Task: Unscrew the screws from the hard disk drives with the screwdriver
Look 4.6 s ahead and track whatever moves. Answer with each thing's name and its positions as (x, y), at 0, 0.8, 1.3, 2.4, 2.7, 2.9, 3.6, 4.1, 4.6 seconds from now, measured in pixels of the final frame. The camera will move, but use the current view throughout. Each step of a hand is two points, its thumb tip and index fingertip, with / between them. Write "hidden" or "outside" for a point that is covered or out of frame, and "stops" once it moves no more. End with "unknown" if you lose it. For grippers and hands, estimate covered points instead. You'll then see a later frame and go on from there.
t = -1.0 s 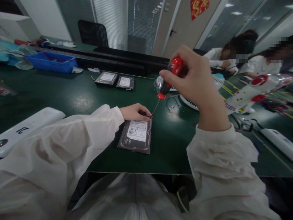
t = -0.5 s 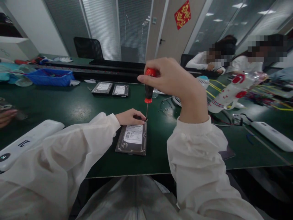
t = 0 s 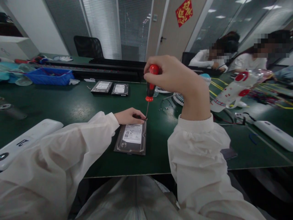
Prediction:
red and black screwdriver: (151, 90) (154, 91) (156, 90) (156, 90) (155, 91) (156, 91) (157, 91) (154, 91) (154, 91)
right hand: (147, 75)/(146, 78) (151, 75)/(152, 79) (156, 76)/(154, 76) (151, 75)/(157, 78) (154, 79)/(155, 78) (155, 78)/(158, 78) (151, 74)/(160, 78) (151, 78)/(153, 77) (149, 79)/(152, 77)

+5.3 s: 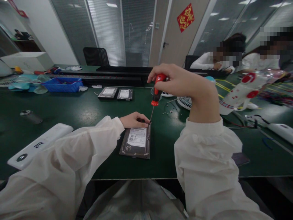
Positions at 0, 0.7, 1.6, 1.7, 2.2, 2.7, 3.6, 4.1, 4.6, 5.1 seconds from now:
right hand: (155, 85)/(149, 86) (156, 85)/(146, 80) (154, 85)/(155, 83) (153, 86)/(157, 85) (155, 88)/(159, 88) (158, 89)/(156, 85) (159, 90)/(155, 85) (157, 88)/(151, 83) (156, 90)/(153, 83) (151, 85)/(151, 76)

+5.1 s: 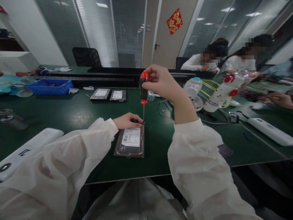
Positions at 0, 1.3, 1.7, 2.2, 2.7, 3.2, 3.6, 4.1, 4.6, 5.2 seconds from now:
red and black screwdriver: (144, 95) (151, 98) (149, 97) (151, 97) (152, 97) (151, 95) (154, 96) (151, 95) (151, 96) (154, 97)
right hand: (143, 86)/(142, 78) (146, 91)/(157, 82) (149, 89)/(153, 81) (143, 90)/(155, 82) (145, 94)/(153, 88) (146, 96)/(160, 88) (147, 98)/(157, 90) (145, 97)/(150, 90) (142, 97)/(151, 92) (144, 95)/(153, 91)

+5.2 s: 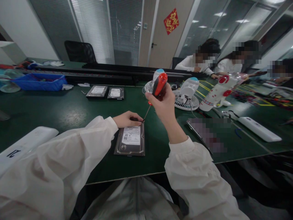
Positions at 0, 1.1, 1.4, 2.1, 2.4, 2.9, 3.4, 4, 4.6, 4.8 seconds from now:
red and black screwdriver: (155, 95) (156, 96) (155, 96) (153, 95) (155, 95) (159, 97) (154, 94) (157, 95) (204, 93) (207, 105)
right hand: (145, 93)/(154, 89) (150, 94)/(155, 84) (145, 94)/(154, 86) (147, 95)/(156, 77) (150, 95)/(159, 73) (153, 96)/(164, 80) (151, 94)/(161, 76) (151, 92)/(163, 77) (203, 86)/(217, 84) (208, 97)/(222, 96)

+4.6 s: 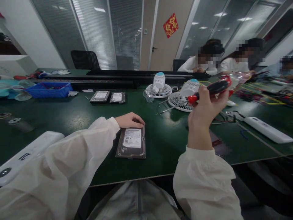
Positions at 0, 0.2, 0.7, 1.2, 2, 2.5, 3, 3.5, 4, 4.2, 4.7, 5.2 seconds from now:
red and black screwdriver: (201, 95) (206, 107) (212, 110) (211, 112) (211, 112) (211, 112) (210, 113) (211, 113) (215, 108) (204, 105) (174, 95) (164, 107)
left hand: (144, 127)/(144, 126) (145, 125)/(144, 126) (146, 123)/(144, 125) (145, 124)/(142, 125) (146, 123)/(142, 124) (145, 128)/(144, 127) (154, 114)/(152, 115) (156, 113)/(156, 114) (149, 109)/(150, 109) (145, 121)/(145, 124) (138, 144)/(136, 145) (147, 158)/(146, 143)
right hand: (200, 88)/(215, 85) (206, 99)/(220, 97) (212, 104)/(226, 101) (211, 104)/(225, 101) (210, 105)/(226, 98) (211, 106)/(227, 98) (211, 105)/(225, 101) (211, 105)/(225, 99) (218, 102)/(246, 103) unknown

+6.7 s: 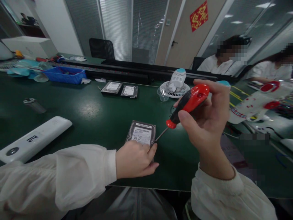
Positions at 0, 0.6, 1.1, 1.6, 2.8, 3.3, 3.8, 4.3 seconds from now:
right hand: (171, 115)/(193, 84) (166, 112)/(189, 78) (177, 111)/(188, 92) (175, 109)/(192, 85) (185, 108)/(197, 84) (180, 108)/(201, 84) (183, 108)/(197, 80) (183, 112)/(204, 75)

